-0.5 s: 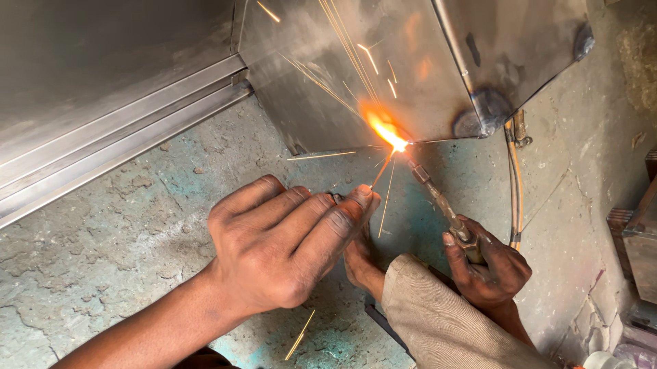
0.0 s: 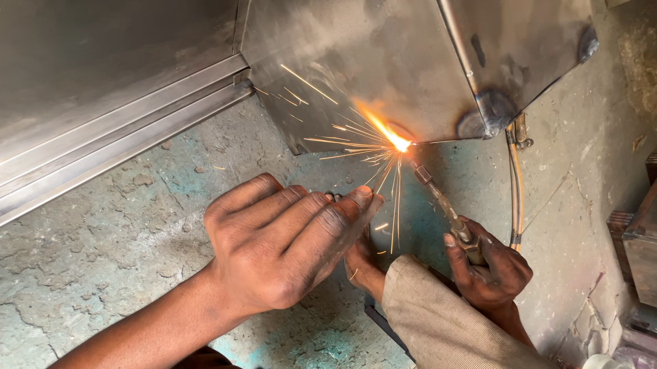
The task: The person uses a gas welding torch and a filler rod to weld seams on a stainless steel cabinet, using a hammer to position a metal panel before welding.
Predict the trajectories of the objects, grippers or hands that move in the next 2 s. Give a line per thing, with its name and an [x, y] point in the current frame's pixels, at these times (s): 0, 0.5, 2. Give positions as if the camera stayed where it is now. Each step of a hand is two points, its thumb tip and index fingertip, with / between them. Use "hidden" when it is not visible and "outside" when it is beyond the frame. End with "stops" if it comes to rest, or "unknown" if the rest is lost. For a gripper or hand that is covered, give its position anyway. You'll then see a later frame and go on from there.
thin metal filler rod: [378, 173] [378, 175] [273, 155]
left hand: [362, 210]/[346, 209] [356, 205]/[349, 200] [273, 134]/[262, 145]

